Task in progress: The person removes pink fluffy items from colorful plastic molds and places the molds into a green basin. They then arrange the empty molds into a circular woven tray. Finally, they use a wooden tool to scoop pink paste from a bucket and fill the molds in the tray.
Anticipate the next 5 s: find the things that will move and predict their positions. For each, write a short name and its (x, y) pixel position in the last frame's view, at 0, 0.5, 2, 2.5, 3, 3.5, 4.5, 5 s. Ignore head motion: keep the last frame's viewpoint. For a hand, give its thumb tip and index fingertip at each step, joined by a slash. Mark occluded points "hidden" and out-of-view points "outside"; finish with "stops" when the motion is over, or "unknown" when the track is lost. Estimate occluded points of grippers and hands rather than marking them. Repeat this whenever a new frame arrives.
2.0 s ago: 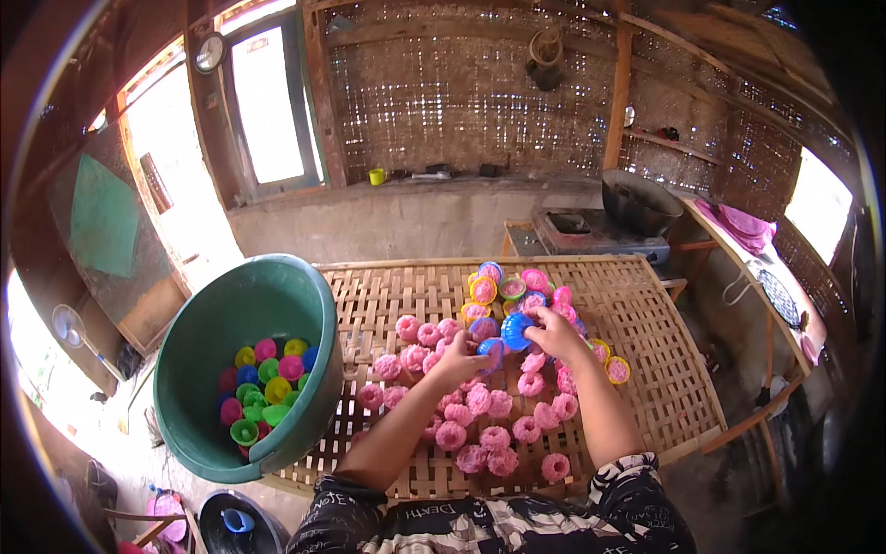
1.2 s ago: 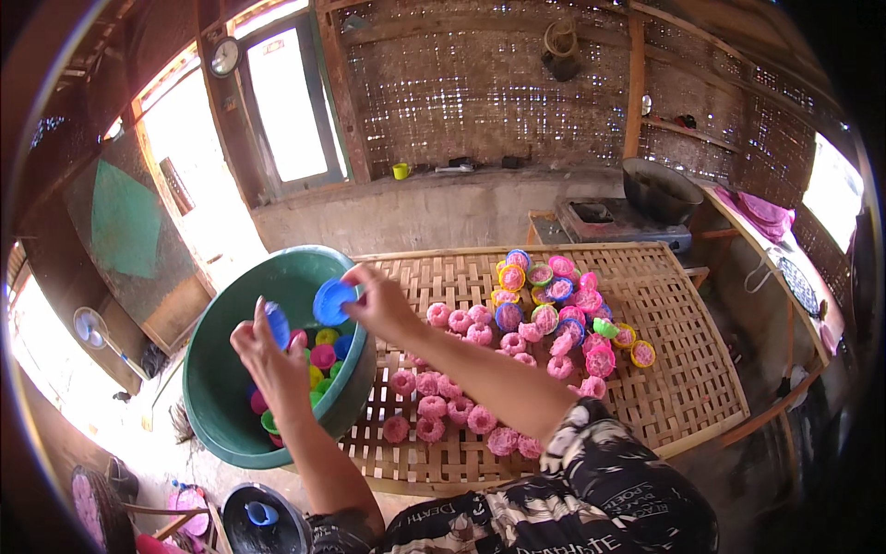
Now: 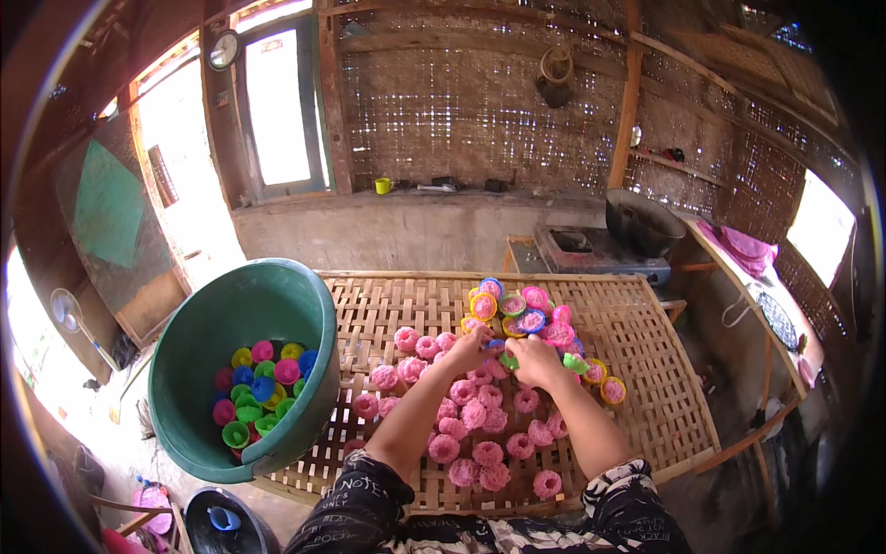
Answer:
green plastic mold: (509, 361) (528, 346) hidden hidden hidden hidden hidden hidden
yellow plastic mold: (475, 325) hidden hidden (429, 324) (331, 310) hidden hidden hidden
yellow plastic mold: hidden hidden hidden (484, 295) (484, 295) (480, 310) (472, 338) (480, 345)
left hand: (497, 350)/(488, 332) (499, 355)/(489, 313) (293, 428)/(270, 394) (303, 440)/(287, 408) stops
right hand: (522, 365)/(514, 352) (543, 355)/(536, 342) (471, 338)/(459, 328) (429, 319)/(434, 311) (346, 301)/(338, 289) (477, 304)/(489, 293) (480, 354)/(463, 341) (483, 358)/(464, 340)

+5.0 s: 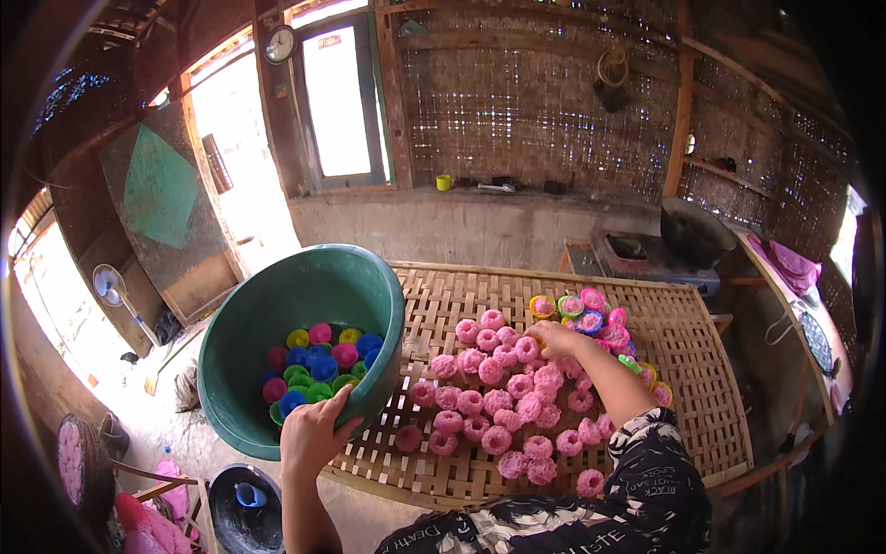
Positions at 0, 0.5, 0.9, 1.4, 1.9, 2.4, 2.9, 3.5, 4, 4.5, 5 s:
yellow plastic mold: (543, 306) (543, 306) (543, 306) (528, 312) (516, 317) (350, 371) (322, 396) stops
yellow plastic mold: (537, 342) (547, 318) (358, 350) hidden hidden hidden hidden hidden hidden hidden hidden
green plastic mold: (570, 305) (570, 305) (570, 305) hidden hidden hidden (539, 315) (455, 274) (283, 415) stops
yellow plastic mold: (572, 325) (572, 325) (572, 325) hidden hidden hidden hidden hidden hidden (547, 328) (513, 331)
left hand: (359, 421)/(346, 388) (360, 419)/(349, 387) (359, 418)/(347, 387) (359, 419)/(346, 388) (359, 420)/(346, 388) (358, 423)/(346, 390) (360, 421)/(347, 390) (360, 422)/(349, 388) (360, 421)/(347, 387) (477, 394)/(472, 358) (524, 344)/(519, 319)
right hand: (539, 355)/(522, 337) (542, 334)/(536, 317) (428, 303)/(420, 265) (539, 323)/(526, 303) (515, 310)/(512, 304) (465, 272)/(451, 252) (545, 323)/(547, 305) (455, 289)/(470, 261) (574, 338)/(566, 324) (557, 324)/(546, 314) (529, 339)/(528, 322)

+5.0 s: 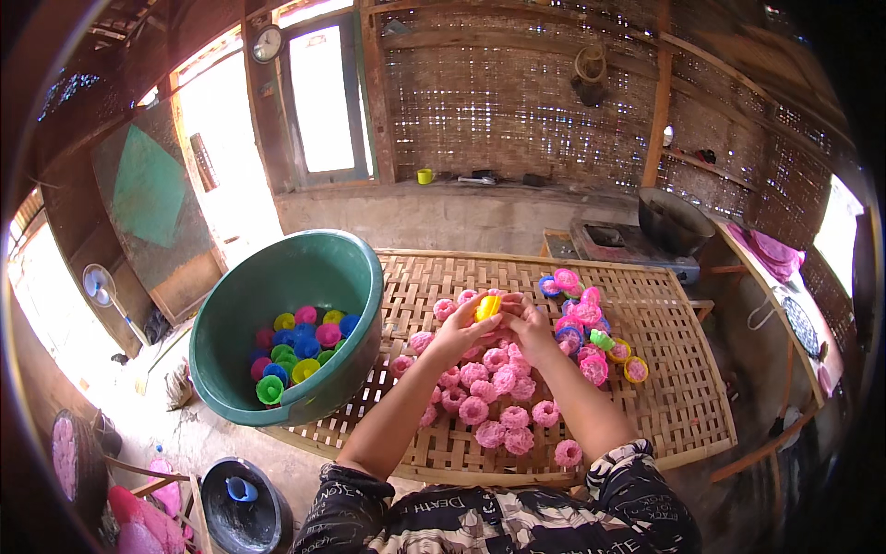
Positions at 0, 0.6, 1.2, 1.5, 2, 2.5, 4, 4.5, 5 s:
yellow plastic mold: (487, 307) (352, 277) (325, 360) hidden hidden hidden hidden hidden hidden
blue plastic mold: hidden (532, 319) (504, 335) (533, 366) (329, 288) hidden hidden hidden hidden
blue plastic mold: hidden hidden (569, 336) (569, 336) (568, 337) (600, 346) (605, 440) (643, 424) (631, 423)
pink plastic mold: hidden hidden hidden hidden hidden hidden (596, 363) (598, 362) (618, 380)
left hand: (496, 316)/(492, 295) (372, 289)/(342, 241) (519, 352)/(516, 307) (545, 383)/(544, 343) (352, 297)/(325, 247) (538, 340)/(529, 304) (589, 431)/(606, 424) (599, 384)/(594, 364) (595, 407)/(611, 387)
right hand: (501, 313)/(500, 298) (521, 319)/(529, 305) (504, 334)/(503, 315) (546, 373)/(544, 356) (582, 339)/(583, 334) (609, 341)/(609, 343) (611, 445)/(617, 437) (655, 419)/(658, 421) (619, 438)/(640, 416)

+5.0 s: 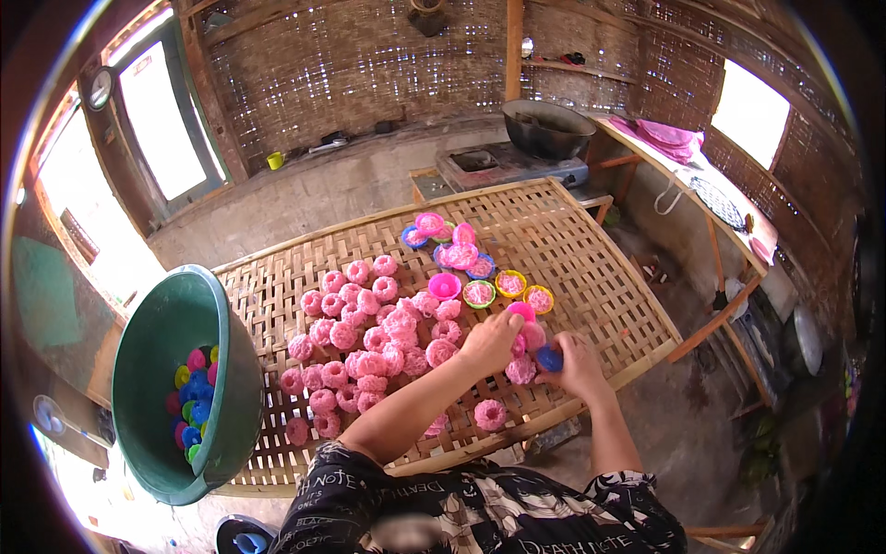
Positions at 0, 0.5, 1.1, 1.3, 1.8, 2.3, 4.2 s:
blue plastic mold: (550, 359) (561, 323) (540, 302) (470, 302) (168, 349) hidden hidden
pink plastic mold: (521, 314) (511, 315) (482, 294) (474, 288) (163, 329) hidden hidden
pink plastic mold: (444, 287) (444, 287) (444, 287) (444, 287) (444, 287) hidden (411, 295)
pink plastic mold: hidden hidden (503, 317) (505, 318) (508, 321) (362, 304) hidden
green plastic mold: (479, 294) (479, 294) (479, 294) (479, 294) (479, 294) hidden (437, 287)
left hand: (505, 350)/(515, 324) (519, 329)/(508, 298) (496, 295)/(490, 278) (443, 271)/(479, 277) (176, 324)/(143, 312) (367, 337)/(346, 283) (399, 272)/(419, 265)
right hand: (544, 374)/(558, 346) (563, 319)/(572, 302) (528, 308)/(550, 286) (465, 324)/(476, 289) (494, 303)/(498, 294) (369, 290)/(364, 279) (461, 287)/(457, 260)

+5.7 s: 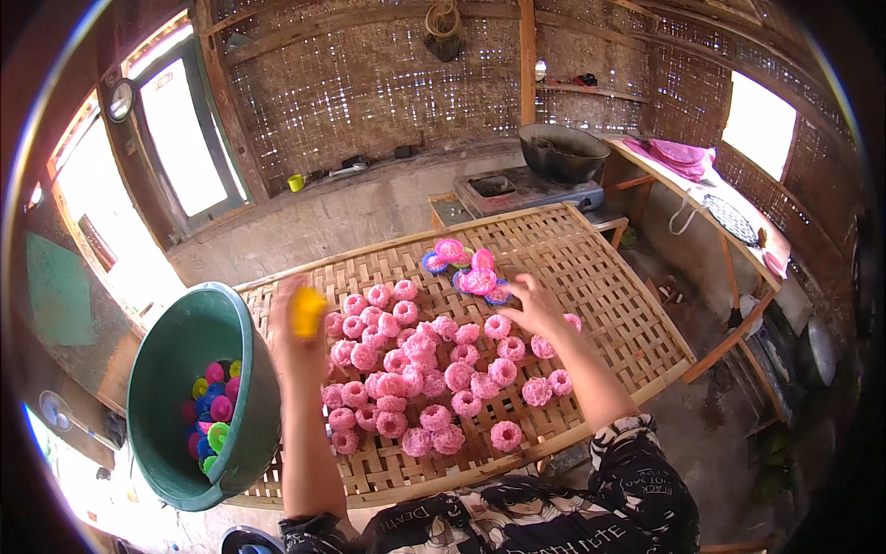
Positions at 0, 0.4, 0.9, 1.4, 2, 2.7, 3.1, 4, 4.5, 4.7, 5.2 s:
yellow plastic mold: hidden (539, 300) (414, 311) hidden hidden hidden hidden hidden hidden hidden hidden
pink plastic mold: (479, 281) (479, 281) (476, 283) (473, 285) (464, 299) (223, 337) hidden hidden hidden hidden hidden
blue plastic mold: (497, 292) (497, 292) hidden hidden hidden (490, 288) (499, 297) (206, 378) hidden hidden hidden
pink plastic mold: (483, 260) (483, 260) (483, 260) (483, 260) (483, 260) (483, 260) (483, 260) (487, 265) (479, 248) (375, 343) (208, 393)
left hand: (325, 312)/(307, 282) (242, 341)/(213, 319) (426, 309)/(418, 288) (249, 352)/(211, 324) (437, 363)/(431, 324) (244, 342)/(199, 310) (244, 351)/(200, 324) (220, 370)/(189, 345) (282, 361)/(247, 330) (351, 347)/(348, 326) (209, 376)/(175, 352)
right hand: (499, 314)/(506, 284) (538, 296)/(543, 282) (441, 309)/(427, 285) (480, 279)/(488, 280) (464, 307)/(472, 292) (485, 304)/(486, 284) (499, 287)/(499, 278) (485, 275)/(483, 258) (474, 268)/(481, 250) (391, 359)/(379, 326) (451, 288)/(458, 270)

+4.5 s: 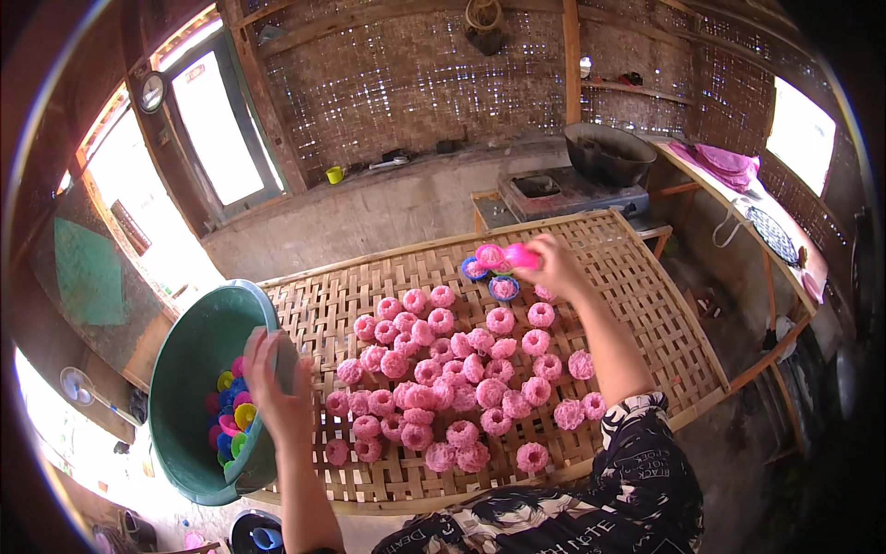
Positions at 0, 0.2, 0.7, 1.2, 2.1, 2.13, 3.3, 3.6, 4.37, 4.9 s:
pink plastic mold: (522, 258) (406, 357) (230, 397) hidden hidden hidden hidden hidden hidden hidden
blue plastic mold: (504, 287) (504, 287) (497, 277) (488, 267) hidden hidden hidden hidden hidden hidden
green plastic mold: (495, 275) (495, 275) (495, 275) (495, 275) (495, 275) (495, 275) (487, 283) (482, 268) (244, 341) hidden
left hand: (308, 369)/(272, 337) (380, 361)/(380, 335) (232, 379)/(198, 354) (311, 381)/(278, 346) (249, 403)/(213, 381) (249, 402)/(213, 381) (255, 408)/(216, 382) (243, 435)/(204, 414) (210, 464)/(183, 453) (198, 515)/(196, 509)
right hand: (515, 279)/(524, 260) (422, 373)/(411, 337) (490, 295)/(498, 277) (486, 270)/(486, 259) (470, 275)/(472, 249) (467, 281)/(469, 254) (493, 282)/(502, 279) (485, 282)/(495, 274) (348, 259)/(350, 244) (489, 265)/(493, 264)

